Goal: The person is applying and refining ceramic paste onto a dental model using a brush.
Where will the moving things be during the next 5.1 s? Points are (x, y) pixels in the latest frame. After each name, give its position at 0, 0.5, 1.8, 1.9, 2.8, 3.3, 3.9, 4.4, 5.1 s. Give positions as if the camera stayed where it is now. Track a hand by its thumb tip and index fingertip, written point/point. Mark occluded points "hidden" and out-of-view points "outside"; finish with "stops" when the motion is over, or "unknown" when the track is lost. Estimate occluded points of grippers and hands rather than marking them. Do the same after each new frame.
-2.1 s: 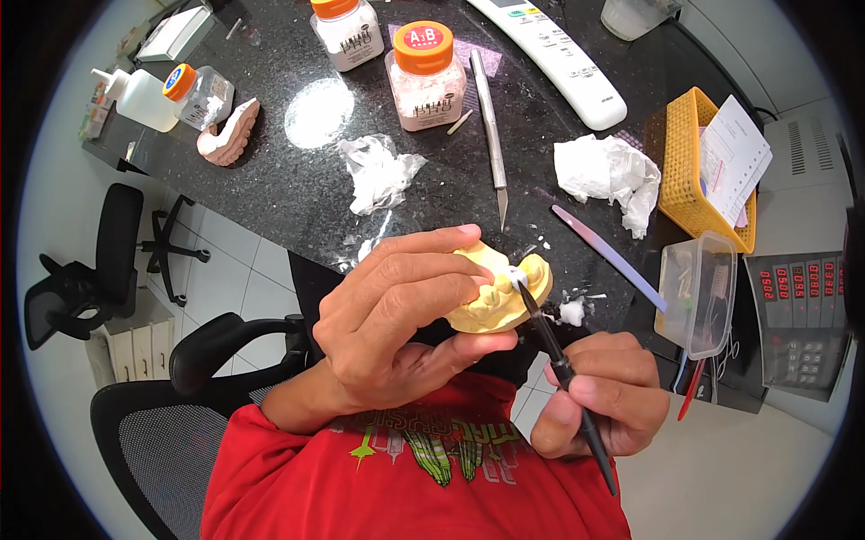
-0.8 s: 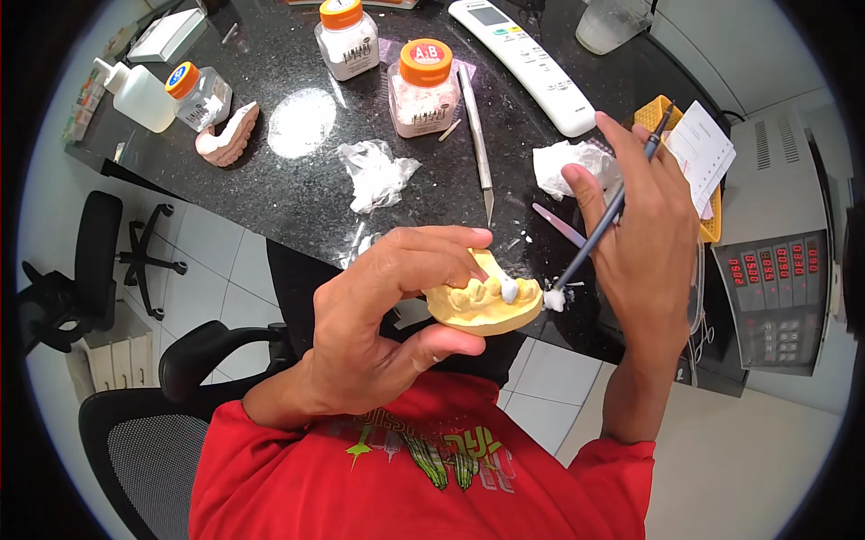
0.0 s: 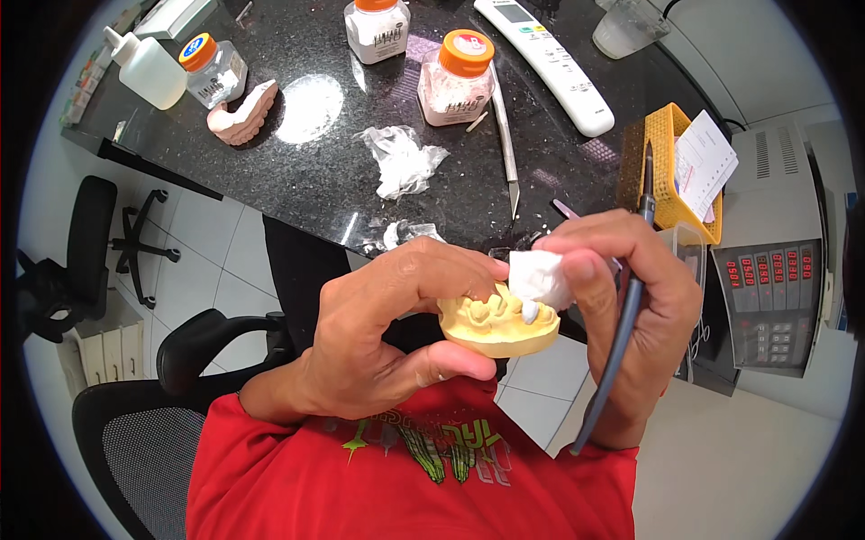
yellow dental model: (499, 324) (498, 332) (509, 293) (510, 290) (487, 315) (505, 291) (508, 301) stops
black ceramic brush: (631, 300) (631, 335) (629, 355) (629, 357) (622, 359) (640, 361) (605, 360) stops
large crumpled white tissue: (538, 277) (526, 297) (605, 192) stops
left hand: (495, 380)/(486, 296) (499, 402)/(475, 305) (507, 350)/(479, 258) (506, 358)/(471, 256) (543, 394)/(477, 277) (545, 367)/(521, 216) (540, 353)/(527, 229) (541, 355)/(533, 234) (539, 355)/(537, 240)
right hand: (554, 251)/(560, 243) (575, 317)/(550, 292) (634, 337)/(627, 317) (627, 337)/(627, 323) (612, 344)/(622, 340) (642, 380)/(648, 351) (600, 366)/(615, 339) (600, 371)/(615, 340) (572, 374)/(609, 344)

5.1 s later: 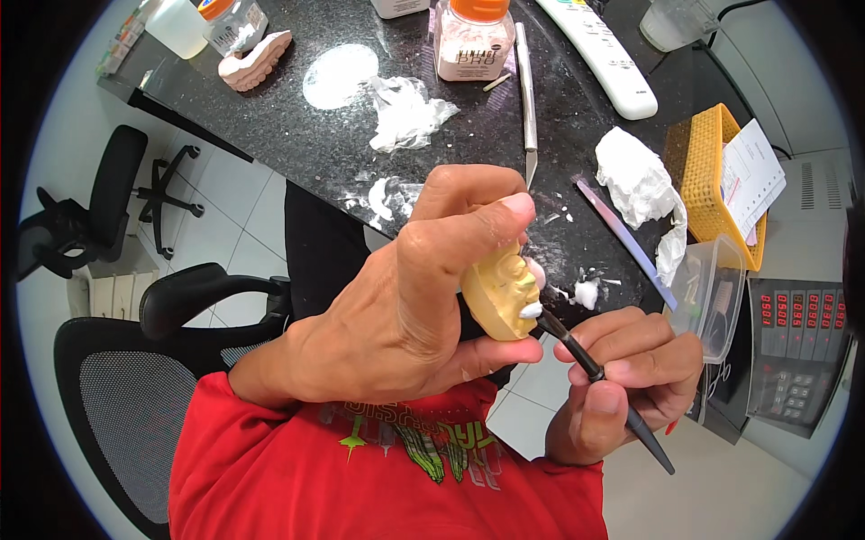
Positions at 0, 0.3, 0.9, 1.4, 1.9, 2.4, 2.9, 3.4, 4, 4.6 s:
yellow dental model: (501, 292) (493, 289) (498, 312) (481, 363) (359, 301) (472, 278) (483, 273) (494, 266) (496, 256) (478, 258)
black ceramic brush: (604, 382) (691, 392) (740, 18) (832, 220) (671, 323) (651, 369) (643, 371) (659, 376) (612, 374) (624, 381)
left hand: (534, 360)/(541, 202) (533, 354)/(542, 197) (513, 376)/(535, 222) (508, 423)/(523, 237) (426, 423)/(322, 222) (481, 430)/(422, 164) (502, 422)/(425, 149) (514, 388)/(481, 154) (525, 341)/(509, 165) (543, 323)/(478, 191)
right hand: (569, 391)/(621, 362) (673, 439)/(716, 387) (725, 13)/(730, 24) (742, 166)/(753, 113) (639, 304)/(646, 267) (637, 357)/(654, 353) (621, 359)/(644, 355) (646, 378)/(665, 364) (591, 383)/(637, 366) (569, 406)/(631, 395)

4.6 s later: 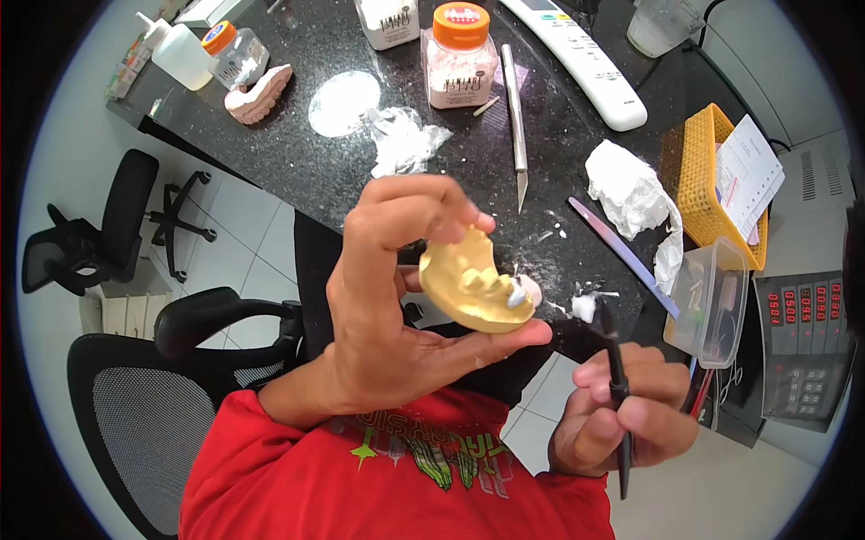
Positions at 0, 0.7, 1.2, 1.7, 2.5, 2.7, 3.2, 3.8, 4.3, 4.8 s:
black ceramic brush: (620, 393) (558, 372) (550, 377) (545, 375) stops
left hand: (541, 341)/(468, 220) (520, 292)/(454, 254) (522, 293)/(456, 267) (516, 290)/(458, 266) (517, 287)/(459, 263) (519, 289)/(460, 265) (526, 304)/(457, 264) (520, 303)/(456, 261) (520, 294)/(456, 261) (528, 294)/(459, 263)
right hand: (567, 419)/(627, 407) (515, 375)/(577, 360) (512, 379)/(568, 360) (510, 379)/(564, 362) (508, 373)/(561, 362) (508, 367)/(557, 360) unknown

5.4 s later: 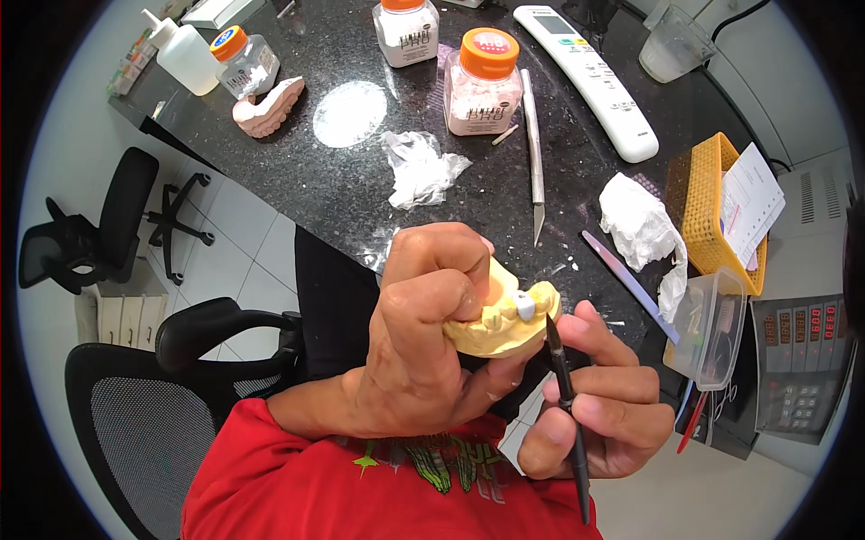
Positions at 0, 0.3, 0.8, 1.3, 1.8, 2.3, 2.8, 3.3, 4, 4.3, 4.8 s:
yellow dental model: (501, 317) (503, 321) (503, 322) (497, 323) (500, 324) (502, 324) (494, 323) (512, 340) (527, 312) stops
black ceramic brush: (568, 406) (569, 407) (567, 408) (595, 398) (573, 403) (570, 406) (674, 419) (645, 412) (640, 414) (653, 418) (597, 406)
left hand: (543, 348)/(471, 296) (549, 361)/(469, 299) (546, 359)/(472, 304) (538, 367)/(464, 293) (532, 340)/(478, 305) (536, 356)/(472, 306) (543, 371)/(458, 296) (522, 389)/(469, 291) (529, 361)/(465, 289) (532, 362)/(475, 300) (546, 347)/(508, 315)
right hand: (532, 409)/(586, 394) (527, 407)/(582, 391) (529, 407)/(579, 393) (559, 403)/(613, 376) (546, 404)/(592, 385) (534, 407)/(581, 387) (656, 450)/(684, 406) (629, 393)/(652, 391) (620, 396)/(644, 392) (632, 415)/(659, 404) (556, 413)/(606, 396)

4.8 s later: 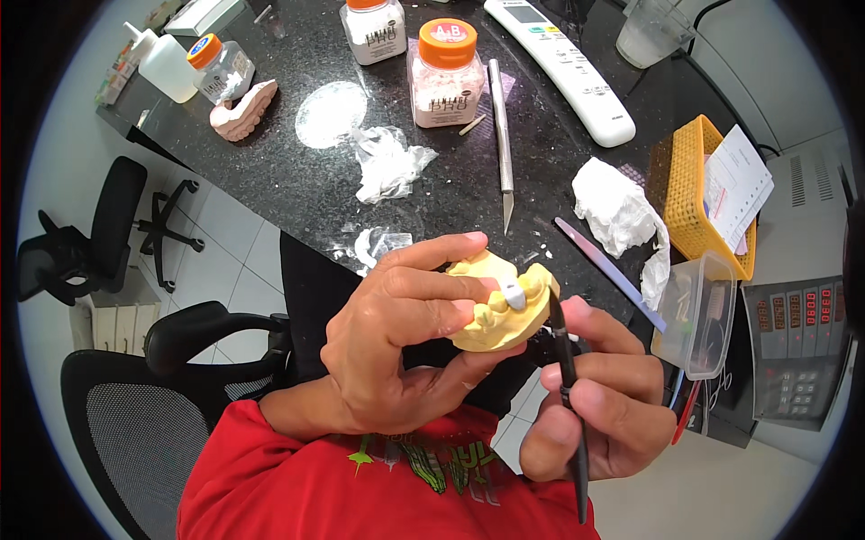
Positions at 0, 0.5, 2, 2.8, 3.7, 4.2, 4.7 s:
black ceramic brush: (570, 396) (558, 401) (556, 398) (553, 400) (560, 399) (556, 400) (552, 400)
left hand: (520, 337)/(472, 303) (503, 340)/(472, 305) stops

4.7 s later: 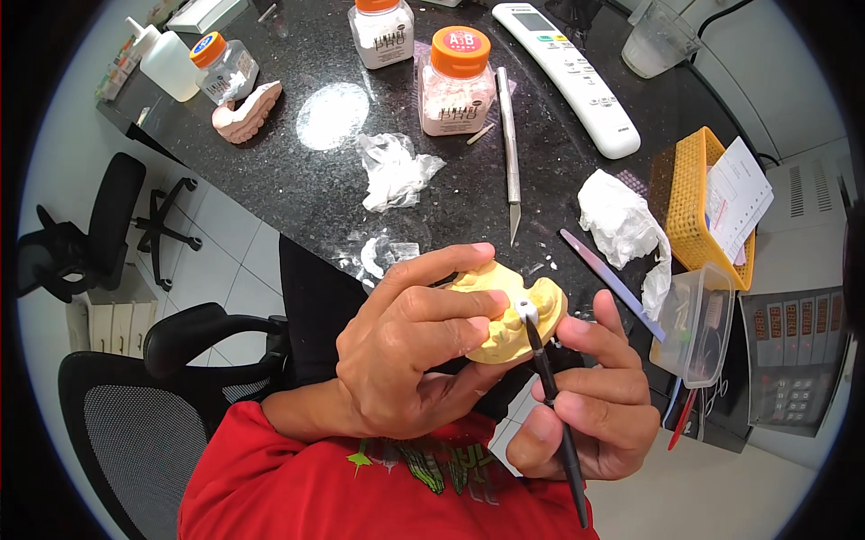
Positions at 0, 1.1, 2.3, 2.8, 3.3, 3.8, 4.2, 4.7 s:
yellow dental model: (510, 313) (504, 313) (498, 303) (513, 261) (514, 277) (513, 273) hidden hidden
black ceramic brush: (556, 409) (585, 397) (566, 423) (567, 414) (563, 415) stops
left hand: (504, 351)/(484, 319) (521, 351)/(469, 288) (498, 351)/(488, 221) (494, 278)/(532, 207) (500, 312)/(535, 217) (501, 316)/(533, 219) unknown
right hand: (522, 403)/(571, 396) (554, 400)/(607, 375) (469, 370)/(536, 388) (531, 427)/(588, 419) (510, 414)/(576, 414) stops

